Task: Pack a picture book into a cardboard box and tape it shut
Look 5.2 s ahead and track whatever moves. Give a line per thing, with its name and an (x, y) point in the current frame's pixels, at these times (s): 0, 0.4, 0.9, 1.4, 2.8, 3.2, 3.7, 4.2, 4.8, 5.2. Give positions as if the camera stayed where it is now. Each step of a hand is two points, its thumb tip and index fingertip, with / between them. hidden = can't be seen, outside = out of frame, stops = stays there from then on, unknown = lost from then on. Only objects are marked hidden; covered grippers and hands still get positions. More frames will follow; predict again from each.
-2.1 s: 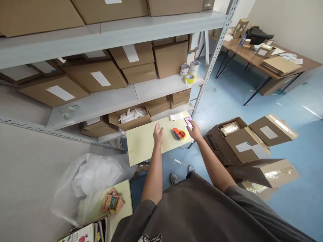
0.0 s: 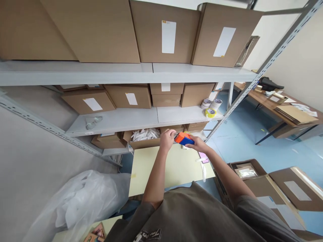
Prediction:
orange and blue tape dispenser: (184, 139) (182, 136) (181, 135) (190, 129) (186, 132) (187, 123) (182, 114) (185, 114) stops
left hand: (174, 131)/(177, 133) (171, 130)/(173, 130) (170, 129)/(172, 130) (165, 126)/(160, 121) (177, 124)/(176, 124) (170, 125)/(164, 120) (164, 131)/(159, 127) (165, 131)/(164, 128) (157, 183)/(154, 175) outside
right hand: (185, 145)/(186, 141) (182, 142)/(185, 140) (182, 140)/(184, 137) (190, 133)/(188, 130) (187, 137)/(187, 134) (186, 127)/(189, 125) (183, 118)/(182, 112) (189, 123)/(188, 120) (177, 152)/(173, 148) (149, 189)/(141, 183)

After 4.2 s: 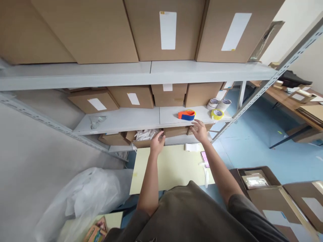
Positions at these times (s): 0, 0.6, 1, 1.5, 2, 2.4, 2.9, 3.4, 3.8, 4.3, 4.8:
white picture book with fruit cover: hidden outside outside outside outside outside outside (121, 202) (168, 164) (158, 154) (155, 143)
left hand: (164, 136)/(164, 131) (153, 190)/(151, 181) outside outside outside outside outside (114, 225)/(111, 205) (161, 176)/(156, 165) (158, 161)/(160, 152) (163, 156)/(162, 145)
right hand: (191, 127)/(190, 123) (176, 158)/(173, 153) (143, 197)/(136, 189) outside outside outside outside (133, 207)/(134, 191) (178, 173)/(176, 162) (166, 161)/(167, 151) (160, 164)/(158, 151)

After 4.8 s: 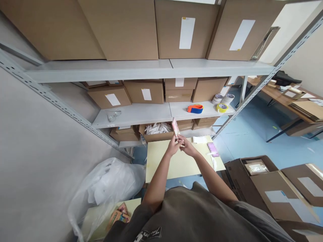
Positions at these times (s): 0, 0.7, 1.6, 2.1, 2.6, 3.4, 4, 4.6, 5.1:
orange and blue tape dispenser: (195, 109) (195, 109) (195, 109) (195, 109) (195, 109) (195, 109) (194, 109) (198, 121) (204, 155)
white picture book with fruit cover: (176, 128) (179, 129) (164, 148) (161, 152) (154, 149) stops
right hand: (179, 147)/(176, 137) (183, 146)/(181, 136) (169, 151)/(170, 148) unknown

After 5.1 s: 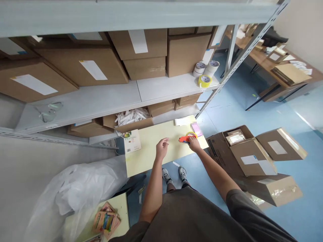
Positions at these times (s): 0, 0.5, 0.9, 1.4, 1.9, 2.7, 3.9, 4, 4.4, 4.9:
orange and blue tape dispenser: (187, 138) (187, 142) (189, 145) stops
translucent white wrapping sheet: hidden hidden hidden hidden hidden (72, 221) (88, 180) (110, 163) (147, 139) (139, 131)
left hand: (166, 143)/(169, 139) (166, 149)/(168, 145) (146, 164)/(146, 159) (77, 232)/(72, 227) (101, 211)/(97, 208) (72, 222)/(70, 219) (43, 209)/(43, 203) (75, 186)/(76, 179) (111, 151)/(111, 146) (108, 147)/(111, 145)
right hand: (189, 143)/(187, 138) (188, 145)/(188, 142) (164, 138)/(160, 132) (97, 187)/(88, 182) (83, 200)/(78, 196) (72, 222)/(67, 223) (122, 154)/(122, 153) (140, 145)/(139, 143) (178, 134)/(175, 130) (183, 128)/(183, 127)

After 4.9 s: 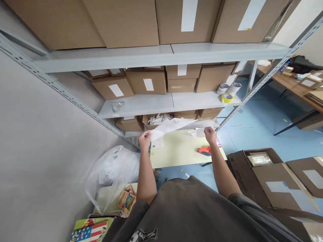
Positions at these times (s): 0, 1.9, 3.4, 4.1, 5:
translucent white wrapping sheet: (171, 126) (174, 141) (173, 156) (177, 154) (177, 155)
left hand: (150, 132)/(150, 132) (162, 156)/(167, 158) (157, 154)/(155, 151) (168, 165)/(167, 156) (169, 165)/(167, 157)
right hand: (205, 130)/(204, 130) (180, 133)/(181, 132) unknown

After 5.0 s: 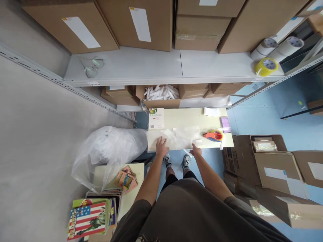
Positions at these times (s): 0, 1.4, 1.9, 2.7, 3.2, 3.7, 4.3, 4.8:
white picture book with fruit cover: (156, 118) (154, 119) (151, 120) (159, 140) (159, 140) (159, 141) (169, 136) (174, 137)
translucent white wrapping sheet: (178, 138) (181, 138) (181, 138) (181, 138) (181, 138) (180, 138) (185, 138) (187, 136)
left hand: (168, 149)/(166, 139) (146, 126)/(147, 124) (143, 130)/(145, 128) (153, 150)/(151, 147) unknown
right hand: (192, 144)/(194, 147) (162, 126)/(162, 120) (156, 124)/(157, 121) (165, 142)/(165, 139) (162, 147)/(159, 140) (160, 144)/(159, 139) (170, 139)/(170, 142) (181, 139)/(182, 139)

